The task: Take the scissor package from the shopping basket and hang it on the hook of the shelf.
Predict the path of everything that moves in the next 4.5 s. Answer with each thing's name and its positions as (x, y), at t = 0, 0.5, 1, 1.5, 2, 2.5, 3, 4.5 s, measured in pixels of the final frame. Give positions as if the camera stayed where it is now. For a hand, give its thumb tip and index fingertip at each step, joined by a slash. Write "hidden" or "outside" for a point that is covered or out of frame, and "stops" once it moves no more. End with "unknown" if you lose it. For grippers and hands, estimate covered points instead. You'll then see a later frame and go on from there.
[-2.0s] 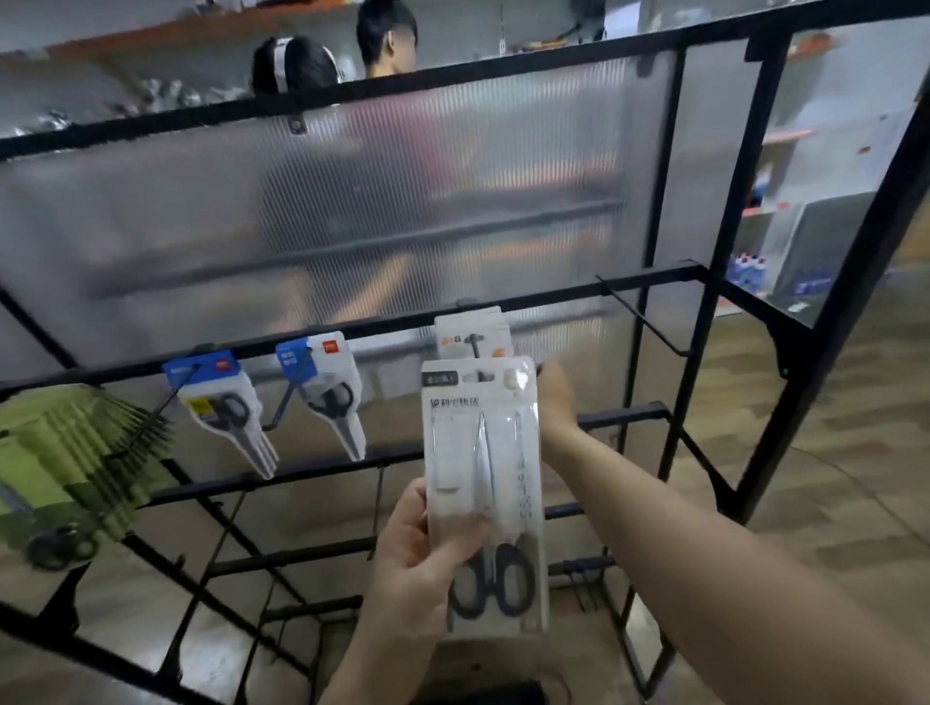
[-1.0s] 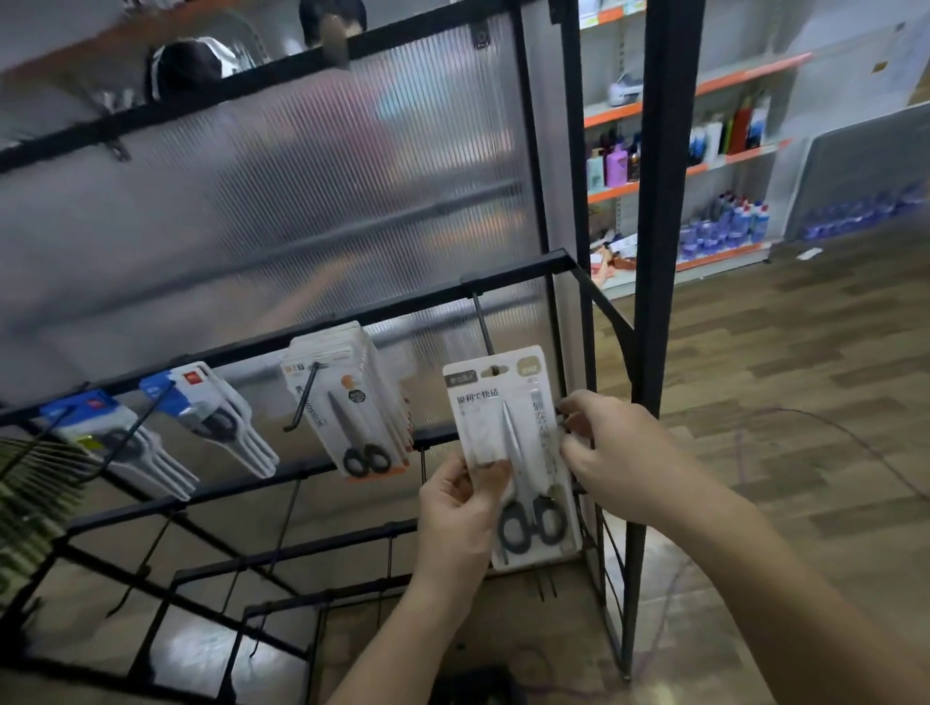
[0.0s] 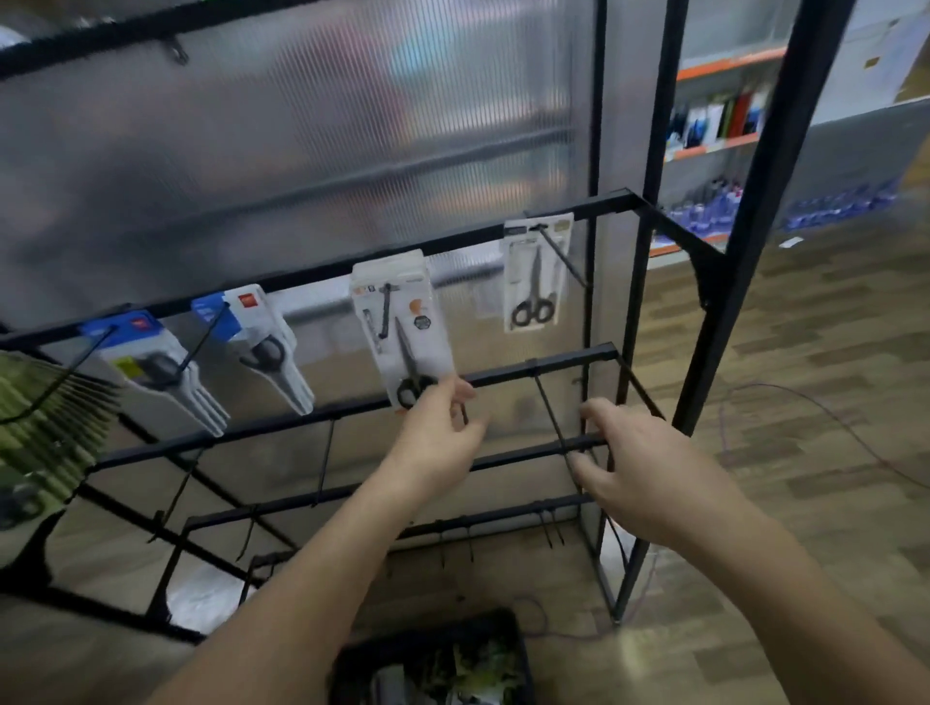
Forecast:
white and orange scissor package: hidden hidden hidden outside outside outside outside (298, 639)
left hand: (486, 410)/(479, 390) outside/(210, 686) outside outside outside outside outside (247, 697)/(258, 662)
right hand: (569, 444)/(575, 405) outside/(312, 643) outside outside outside outside outside outside

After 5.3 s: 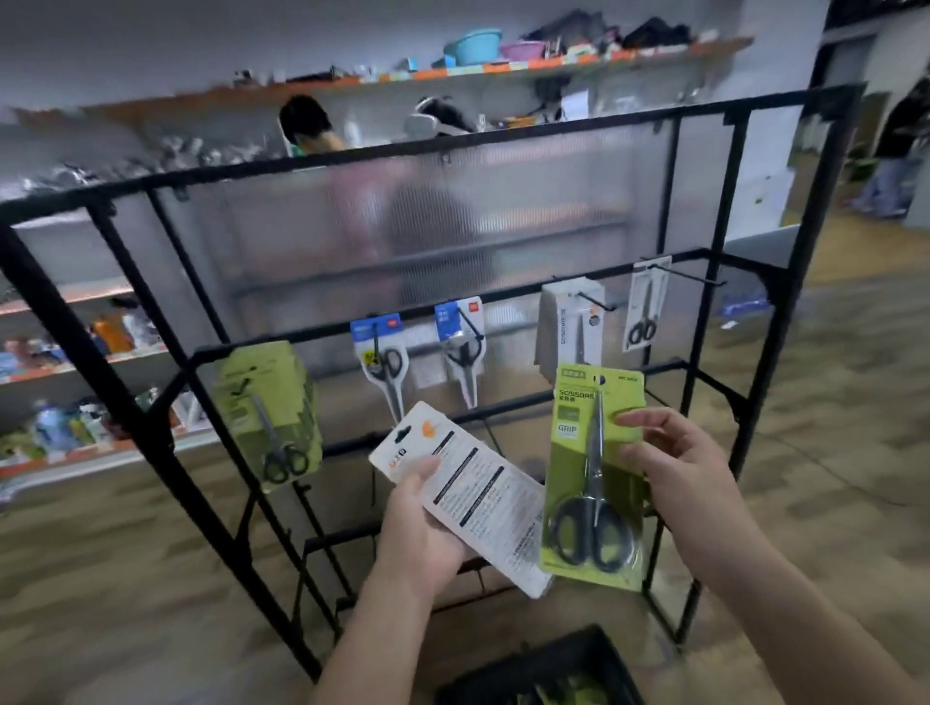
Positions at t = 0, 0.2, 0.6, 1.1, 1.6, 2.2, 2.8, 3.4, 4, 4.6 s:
green scissor package: (596, 477) (580, 480) (536, 445) (393, 467) (261, 454) (266, 421) stops
white and orange scissor package: (468, 497) (446, 513) (420, 516) (295, 536) (173, 540) (259, 503) (581, 398) (612, 371) (572, 341) (579, 344)
left hand: (441, 459)/(467, 453) (409, 459)/(440, 458) (370, 439)/(402, 448) (250, 506)/(262, 507) (118, 507)/(134, 508) (222, 467)/(229, 471) (571, 368)/(570, 370) (605, 344)/(604, 348) (571, 307)/(569, 328) (605, 381)/(588, 377)
right hand: (620, 451)/(613, 430) (598, 449)/(589, 430) (551, 415)/(539, 401) (382, 427)/(384, 423) (259, 424)/(257, 421) (313, 426)/(312, 412) (622, 401)/(612, 375) (684, 388)/(670, 363) (709, 413)/(690, 391) (686, 436)/(670, 408)

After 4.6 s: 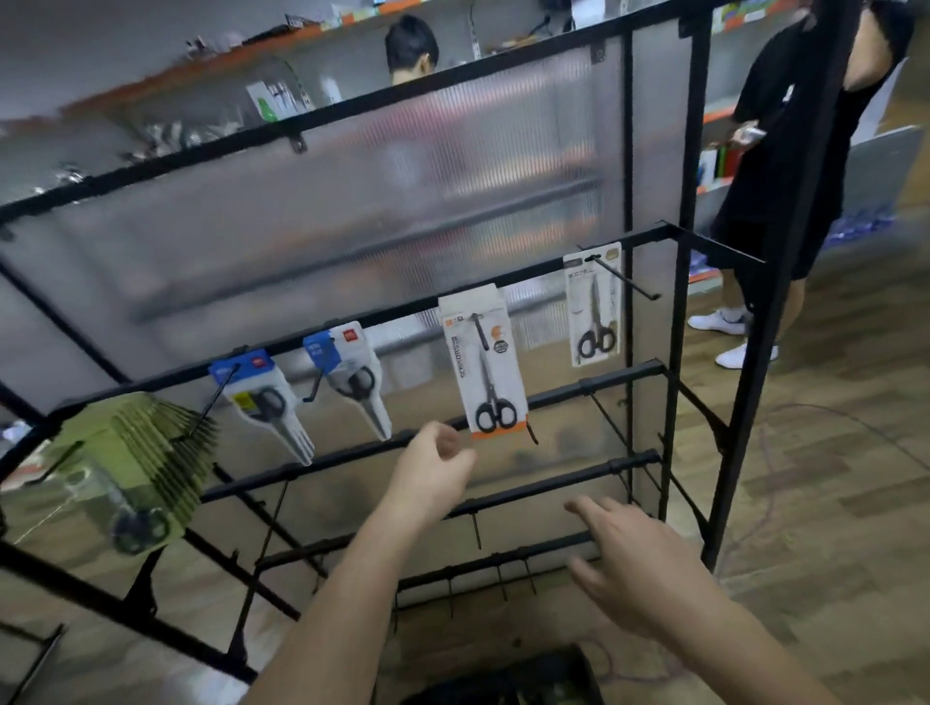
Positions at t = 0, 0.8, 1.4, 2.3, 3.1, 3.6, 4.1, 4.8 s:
white and orange scissor package: hidden hidden hidden hidden outside outside (460, 671) (416, 530)
white and orange scissor package: hidden hidden hidden hidden outside outside (423, 704) (276, 604)
left hand: (473, 447)/(461, 436) outside/(238, 691) outside outside outside outside outside (248, 516)/(256, 507)
right hand: (557, 540)/(555, 487) outside outside outside outside outside (469, 689)/(463, 681) (426, 464)/(421, 479)

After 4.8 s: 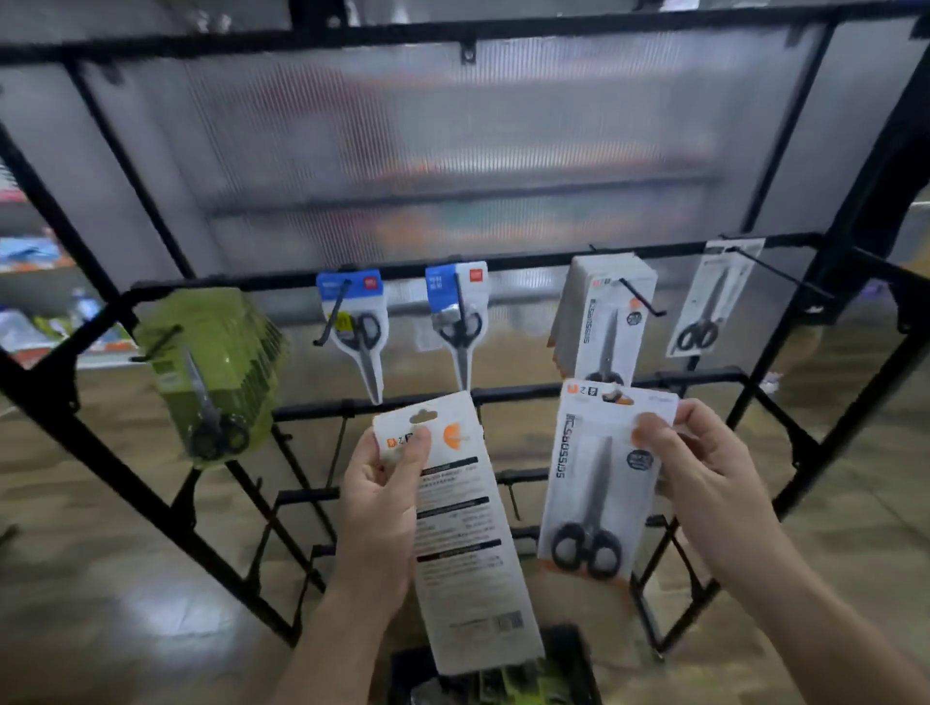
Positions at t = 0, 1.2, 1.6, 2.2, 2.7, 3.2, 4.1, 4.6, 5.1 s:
white and orange scissor package: (603, 480) (754, 506) (728, 497) (721, 495) (690, 438) (659, 368) (650, 288) hidden hidden
white and orange scissor package: (458, 531) (544, 509) (541, 495) (552, 500) (560, 473) (593, 417) (633, 400) (599, 353) (612, 346)
left hand: (428, 435)/(432, 427) (552, 394)/(543, 401) (522, 385)/(526, 376) (525, 392)/(536, 381) (561, 377)/(574, 361) (612, 336)/(615, 324) (648, 325)/(653, 319) (622, 290)/(609, 325) (588, 375)/(581, 363)
right hand: (646, 413)/(637, 428) (800, 392)/(783, 408) (761, 382)/(755, 404) (752, 386)/(743, 402) (718, 343)/(709, 358) (665, 303)/(659, 316) (711, 318)/(708, 320) (726, 348)/(722, 350) (673, 385)/(660, 365)

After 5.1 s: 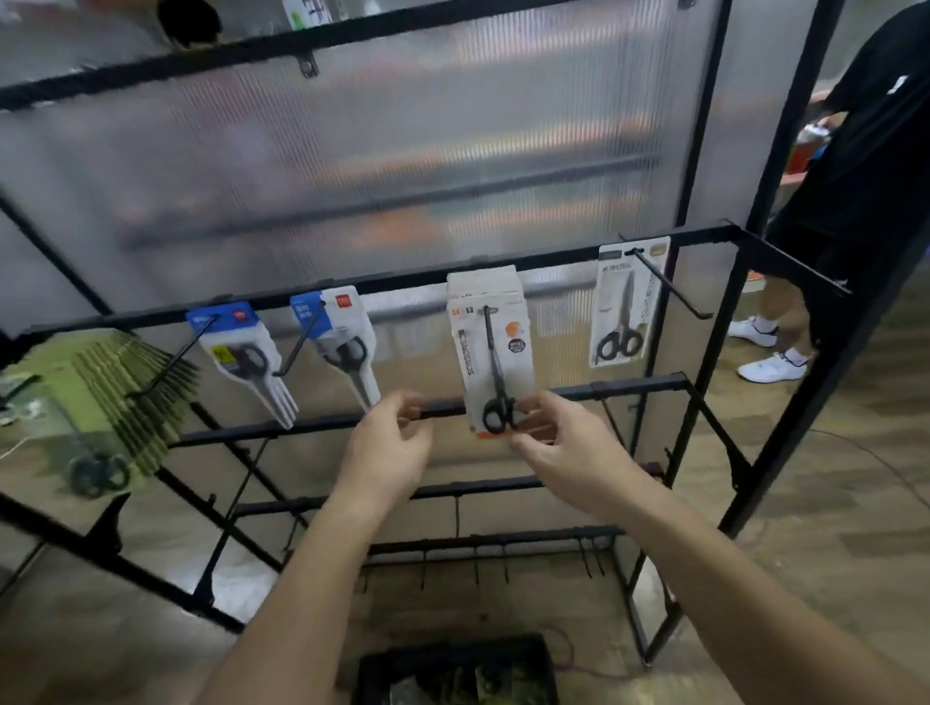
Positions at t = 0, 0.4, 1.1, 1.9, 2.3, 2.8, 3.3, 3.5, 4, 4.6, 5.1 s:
white scissor package with brown-patched back: hidden outside outside outside outside outside outside outside (401, 655) (231, 622) (304, 596)
white scissor package with grey label: hidden hidden outside outside outside outside outside outside (452, 697) (271, 643) (369, 635)
left hand: (432, 416)/(430, 401) (300, 582)/(304, 521) outside/(253, 653) outside/(315, 655) outside outside outside outside (378, 647)/(377, 647) (172, 546)/(196, 545) (203, 489)/(300, 503)
right hand: (511, 429)/(510, 403) (401, 580)/(424, 509) outside/(413, 649) outside/(419, 698) outside outside outside outside (488, 686)/(487, 684) (339, 568)/(352, 552) (424, 506)/(419, 497)

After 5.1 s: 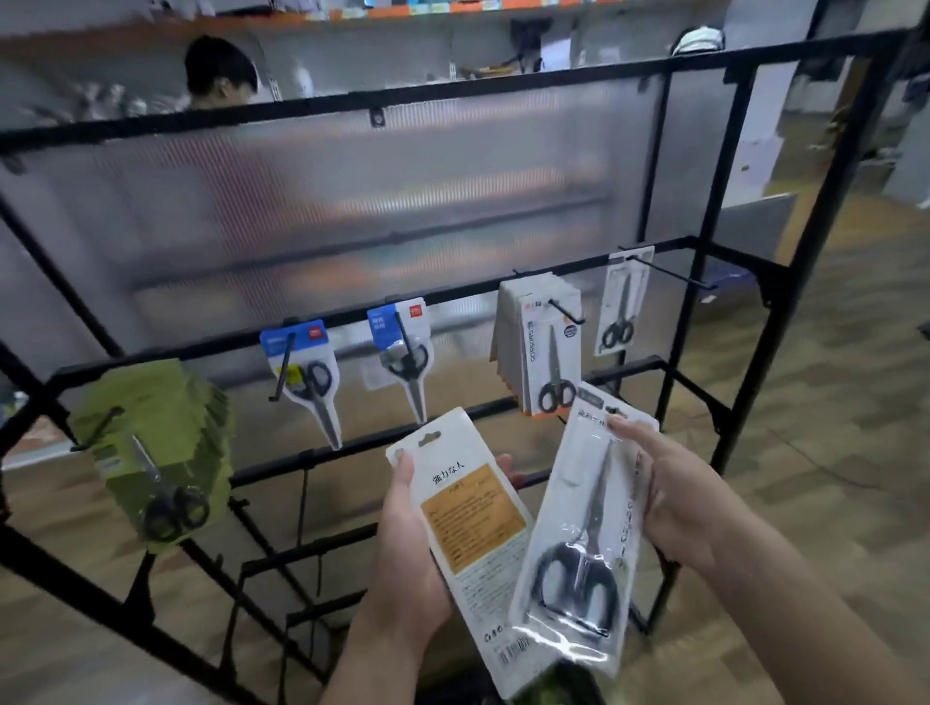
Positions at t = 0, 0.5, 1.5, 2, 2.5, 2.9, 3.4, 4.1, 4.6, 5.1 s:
white scissor package with brown-patched back: (477, 545) (543, 513) outside outside (508, 698) (536, 566) (552, 494) (634, 397) (637, 389) (657, 383)
white scissor package with grey label: (586, 526) (633, 470) (556, 659) outside (569, 686) (631, 517) (664, 411) (741, 376) (720, 359) (703, 354)
left hand: (402, 451)/(477, 455) (558, 414)/(549, 414) (462, 652)/(465, 652) outside (495, 649)/(498, 650) (520, 504)/(523, 503) (544, 414)/(544, 416) (666, 305)/(677, 312) (666, 312)/(670, 312) (688, 307)/(693, 310)
right hand: (602, 421)/(583, 424) (649, 383)/(620, 396) (601, 683)/(597, 696) outside (593, 676)/(594, 677) (648, 447)/(633, 467) (671, 405)/(664, 382) (747, 321)/(736, 333) (728, 319)/(714, 322) (714, 318)/(696, 333)

